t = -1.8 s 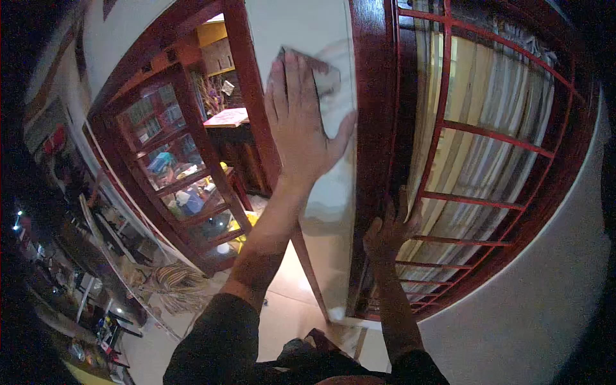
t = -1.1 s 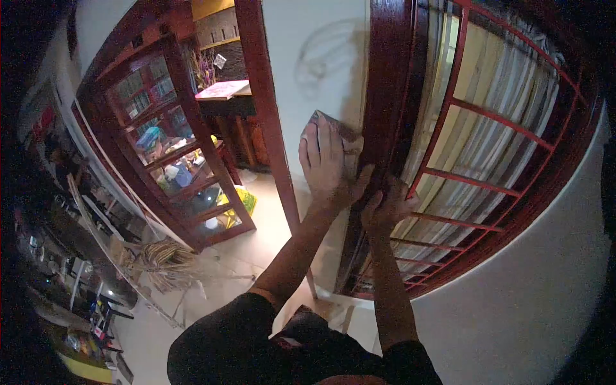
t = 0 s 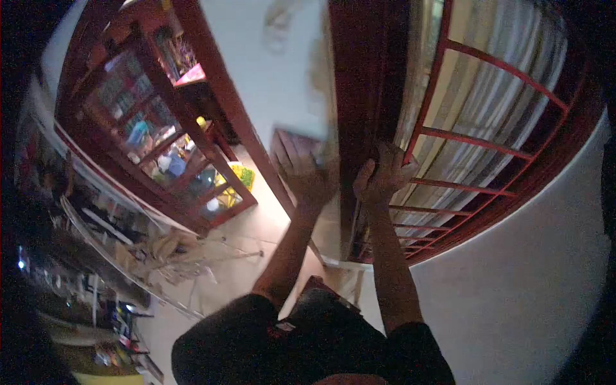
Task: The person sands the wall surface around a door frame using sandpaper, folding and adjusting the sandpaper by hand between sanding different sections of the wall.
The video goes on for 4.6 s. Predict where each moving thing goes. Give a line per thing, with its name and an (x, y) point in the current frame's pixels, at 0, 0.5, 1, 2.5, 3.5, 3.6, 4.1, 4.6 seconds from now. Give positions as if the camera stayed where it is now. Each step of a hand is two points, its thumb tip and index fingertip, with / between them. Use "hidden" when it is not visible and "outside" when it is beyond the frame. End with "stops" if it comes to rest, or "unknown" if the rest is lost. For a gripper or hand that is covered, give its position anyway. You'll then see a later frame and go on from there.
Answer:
folded dark brown sandpaper: (297, 148) (290, 122) (268, 2) (266, 84) (292, 141) (276, 69) (272, 77) (293, 111)
left hand: (333, 153)/(292, 132) (327, 129)/(287, 104) (327, 28)/outside (283, 94)/(262, 70) (334, 145)/(301, 102) (319, 82)/(270, 47) (320, 52)/(278, 13) (329, 83)/(278, 38)
right hand: (372, 155)/(384, 142) (369, 157)/(379, 141) (369, 160)/(376, 142) (381, 165)/(388, 153) (394, 163)/(416, 150) (399, 154)/(410, 141) (374, 165)/(379, 150) (366, 164)/(378, 148)

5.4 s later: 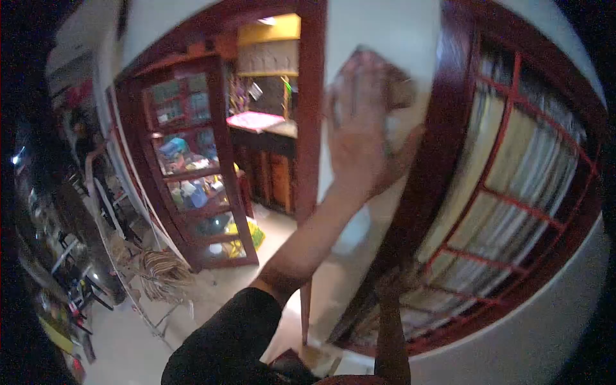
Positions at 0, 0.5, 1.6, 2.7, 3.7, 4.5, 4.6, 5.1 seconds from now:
folded dark brown sandpaper: (375, 80) (367, 144) (360, 180) (360, 180) (360, 179) (357, 100) (371, 74) (382, 71)
left hand: (414, 126)/(378, 66) (385, 177)/(363, 128) (388, 214)/(359, 173) (386, 215)/(358, 174) (387, 214)/(357, 173) (396, 143)/(360, 88) (407, 119)/(361, 57) (443, 104)/(418, 36)

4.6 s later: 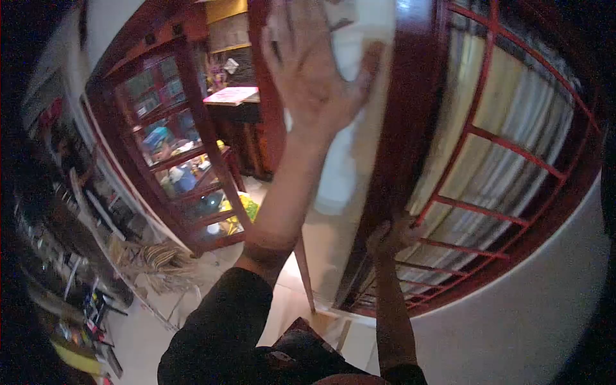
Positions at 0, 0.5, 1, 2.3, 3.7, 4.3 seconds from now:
folded dark brown sandpaper: (324, 14) (335, 9) (347, 4) (332, 201) hidden hidden
left hand: (374, 58)/outside (413, 37)/outside (385, 42)/outside (323, 209)/(322, 202) (306, 178)/(288, 133) (308, 178)/(293, 138)
right hand: (395, 226)/(403, 211) (387, 221)/(396, 209) (385, 221)/(395, 210) (327, 214)/(337, 202) outside unknown

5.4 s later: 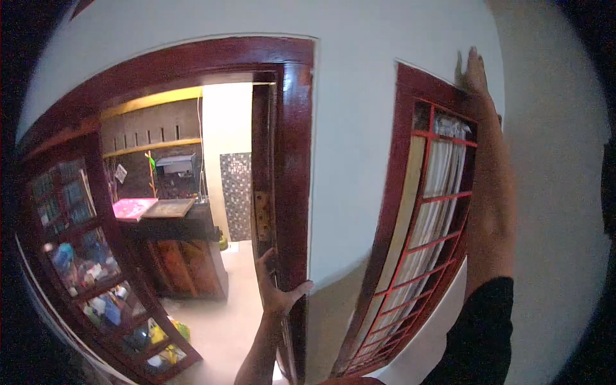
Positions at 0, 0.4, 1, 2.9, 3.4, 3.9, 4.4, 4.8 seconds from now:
folded dark brown sandpaper: (466, 70) hidden hidden hidden (335, 286) (341, 307) (328, 314) (333, 256)
left hand: (309, 285)/(271, 253) (301, 287)/(271, 261) (306, 284)/(276, 262) (311, 283)/(273, 258) (294, 280)/(271, 255) (300, 298)/(274, 274) (375, 380)/(378, 366) (363, 343)/(354, 348)
right hand: (454, 52)/(463, 38) (341, 52)/(354, 15) (447, 87)/(446, 69) (331, 188)/(342, 156) (329, 325)/(316, 292) (320, 336)/(317, 311) (305, 339)/(306, 314) (306, 292)/(310, 258)

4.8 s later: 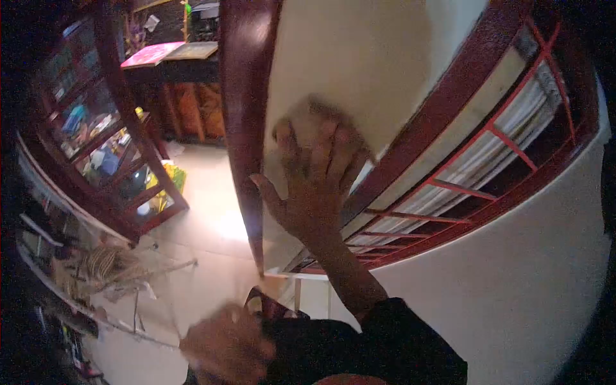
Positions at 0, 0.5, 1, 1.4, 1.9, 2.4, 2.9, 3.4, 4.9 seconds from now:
folded dark brown sandpaper: (322, 135) (346, 130) (354, 124) (325, 128) (294, 233) (290, 263) (286, 267) (291, 285) (346, 322)
left hand: (286, 312)/(273, 309) (276, 178)/(224, 143) (259, 193)/(247, 152) (262, 193)/(242, 148) (268, 193)/(241, 152) (257, 189)/(239, 158) (274, 272)/(272, 247) (290, 261)/(290, 263) (361, 336)/(353, 313)
right hand: (259, 177)/(280, 125) (266, 182)/(299, 127) (275, 152)/(322, 105) (269, 171)/(323, 107) (280, 231)/(282, 225) (301, 264)/(306, 260) (302, 268)/(308, 259) (315, 267)/(314, 270) (366, 301)/(361, 304)

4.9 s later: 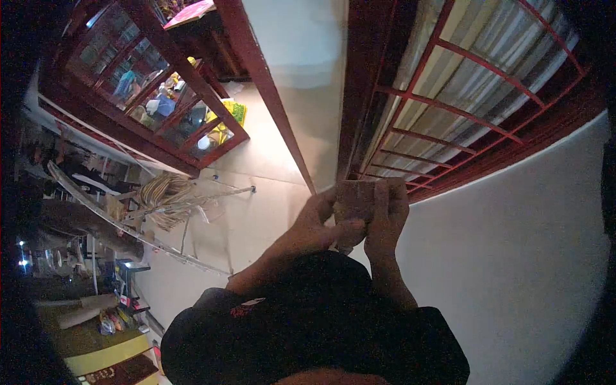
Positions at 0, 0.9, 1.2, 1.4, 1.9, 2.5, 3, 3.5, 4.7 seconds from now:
folded dark brown sandpaper: (353, 204) (231, 154) (214, 154) (209, 159) (205, 162) (331, 78) (294, 45) outside (289, 42)
left hand: (365, 222)/(363, 194) (228, 162)/(234, 151) (207, 160)/(212, 148) (203, 166)/(206, 155) (210, 168)/(197, 149) (351, 93)/(337, 66) (328, 58)/(292, 30) (323, 12)/outside (331, 64)/(287, 33)
right hand: (382, 183)/(377, 188) (378, 121)/(389, 118) (438, 70)/(457, 62) (420, 72)/(421, 65) (378, 69)/(397, 82) (385, 77)/(400, 83) (388, 82)/(405, 80) (402, 72)/(411, 86) (365, 65)/(402, 55)

